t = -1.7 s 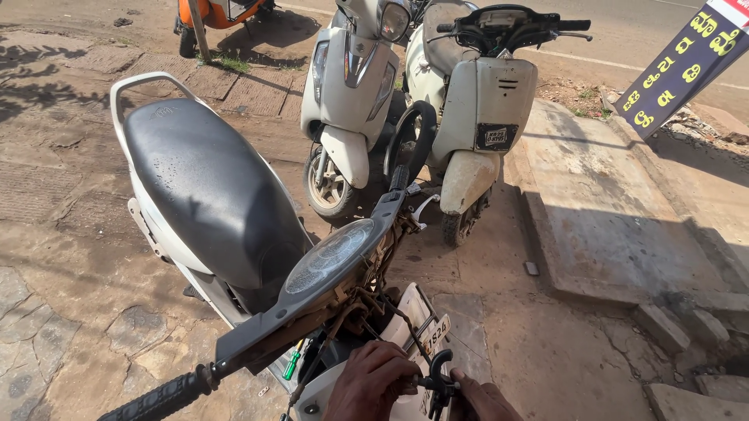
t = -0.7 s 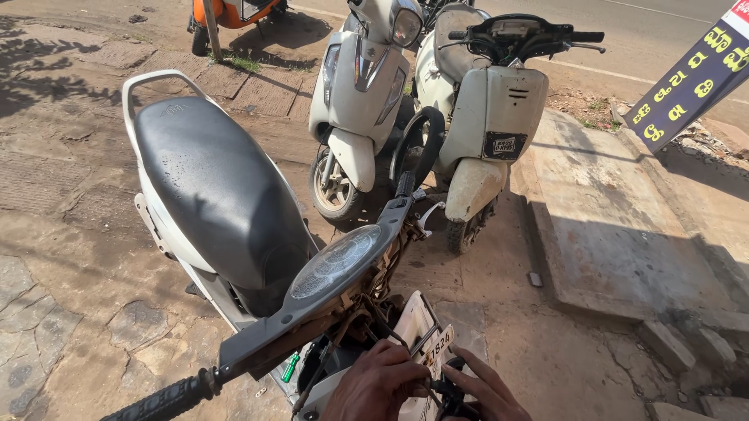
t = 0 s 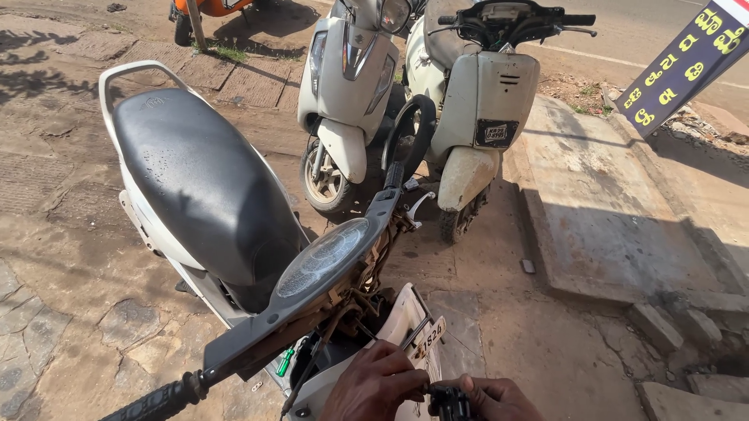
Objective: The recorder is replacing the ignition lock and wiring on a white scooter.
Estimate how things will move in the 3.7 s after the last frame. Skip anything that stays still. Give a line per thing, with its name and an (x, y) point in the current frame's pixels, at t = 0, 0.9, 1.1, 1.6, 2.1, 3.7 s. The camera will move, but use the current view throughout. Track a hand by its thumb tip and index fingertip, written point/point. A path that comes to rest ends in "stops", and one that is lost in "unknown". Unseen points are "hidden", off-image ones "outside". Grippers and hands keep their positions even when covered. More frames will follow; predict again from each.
left hand: (422, 394)/(427, 382) (438, 408)/(437, 389) (435, 412)/(435, 390) (419, 398)/(422, 386) (419, 393)/(419, 384) (425, 384)/(428, 380)
right hand: (465, 376)/(445, 388) (491, 405)/(489, 384) (467, 417)/(476, 383) (452, 404)/(462, 370) (483, 399)/(473, 398) (501, 393)/(487, 400)

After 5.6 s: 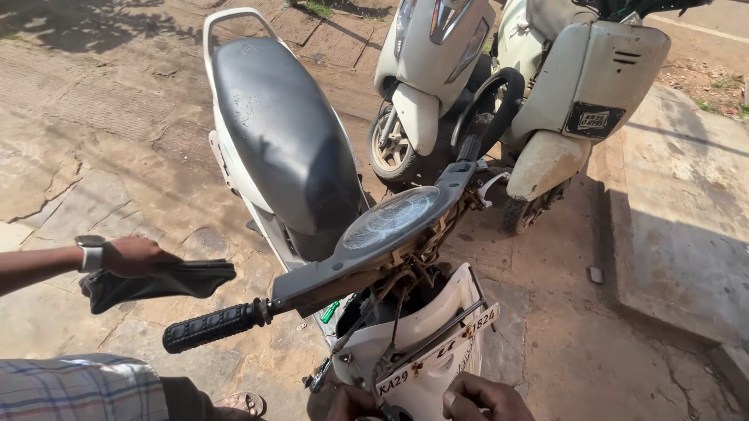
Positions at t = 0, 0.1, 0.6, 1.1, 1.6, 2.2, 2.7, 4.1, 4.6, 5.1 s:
black throttle housing with cable: (396, 414) (387, 416) outside (355, 411) (381, 389) (355, 381) (357, 386) (352, 393) (360, 383) (359, 389)
left hand: (367, 388)/(358, 382) (362, 400)/(358, 397) outside/(345, 413) (356, 412)/(350, 402) (358, 392)/(362, 386) (327, 381)/(351, 364) (329, 357)/(343, 369) (361, 399)/(329, 378) (377, 381)/(351, 366) (386, 412)/(350, 358)
right hand: (452, 394)/(454, 403) (419, 373)/(407, 387) (358, 382)/(358, 401) (354, 381)/(354, 386) (386, 347)/(372, 366) (398, 375)/(404, 362) unknown

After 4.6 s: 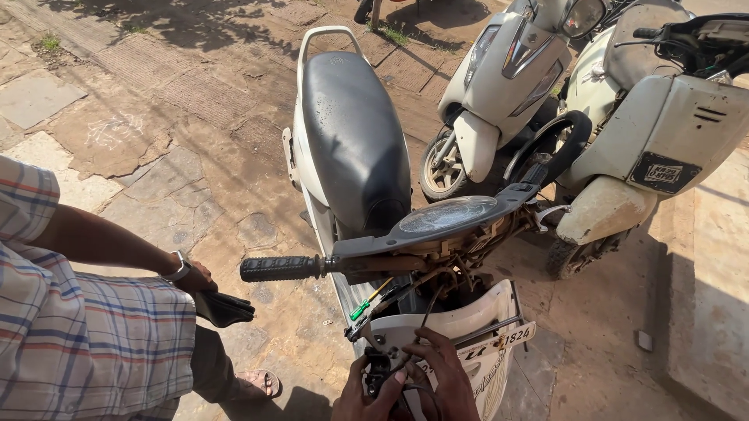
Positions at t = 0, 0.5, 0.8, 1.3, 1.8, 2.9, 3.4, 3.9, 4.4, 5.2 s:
black throttle housing with cable: (378, 373) (377, 375) (365, 378) (362, 289) (341, 304) (340, 300) (342, 304) (332, 303) (341, 311) (337, 298)
left hand: (395, 374)/(371, 357) (400, 401)/(373, 346) (394, 386)/(365, 342) (385, 304)/(368, 296) (353, 318)/(331, 293) (320, 311)/(320, 293) (320, 288)/(330, 290) (304, 286)/(317, 291) (306, 301)/(319, 307) (316, 281)/(313, 286)

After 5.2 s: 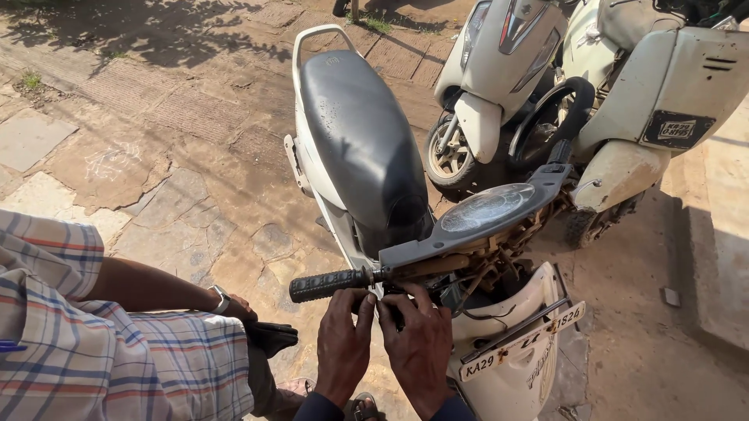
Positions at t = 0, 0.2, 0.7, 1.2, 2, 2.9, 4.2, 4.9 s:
black throttle housing with cable: (397, 311) (395, 314) (400, 308) (391, 298) (385, 292) (395, 302) (388, 302) (396, 302)
left hand: (373, 297)/(368, 302) (374, 301)/(370, 301) (359, 292)/(358, 268) (365, 294)/(365, 272) (352, 291)/(371, 274) (367, 295)/(384, 288) (354, 294)/(372, 290) (357, 298)/(380, 289)
right hand: (378, 310)/(384, 302) (378, 307)/(385, 300) (384, 302)/(390, 302) (379, 295)/(388, 292) (378, 293)/(380, 291) (377, 320)/(385, 305) (372, 340)/(413, 303) (380, 306)/(387, 299)

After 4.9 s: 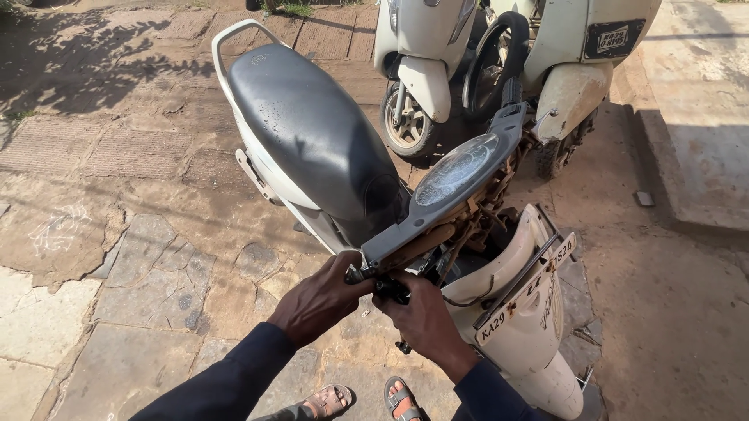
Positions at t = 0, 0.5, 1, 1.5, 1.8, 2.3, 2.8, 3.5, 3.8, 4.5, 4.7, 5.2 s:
black throttle housing with cable: (392, 289) (394, 289) (393, 288) (401, 276) (404, 278) (405, 271) (412, 275) (411, 283) (413, 277) stops
black ribbed throttle grip: (328, 288) (328, 286) (328, 282) (332, 290) (327, 286) (330, 287) (334, 289) (331, 306) (341, 303) (347, 304) (342, 302) (349, 308)
left hand: (353, 297)/(373, 281) (354, 293)/(374, 277) (358, 287)/(374, 273) (364, 292)/(360, 264) (365, 287)/(346, 258) (361, 288)/(337, 275) (352, 300)/(340, 279) (355, 291)/(341, 273) (351, 321)/(347, 301) (354, 327)/(350, 302) (352, 309)/(355, 314) (358, 323)/(353, 283)
right hand: (378, 299)/(382, 289) (379, 299)/(389, 285) (370, 296)/(390, 282) (384, 288)/(387, 278) (387, 282)/(395, 262) (391, 277)/(403, 255) (395, 275)/(416, 262) (391, 283)/(419, 265) (396, 283)/(421, 270) (397, 281)/(424, 265) stops

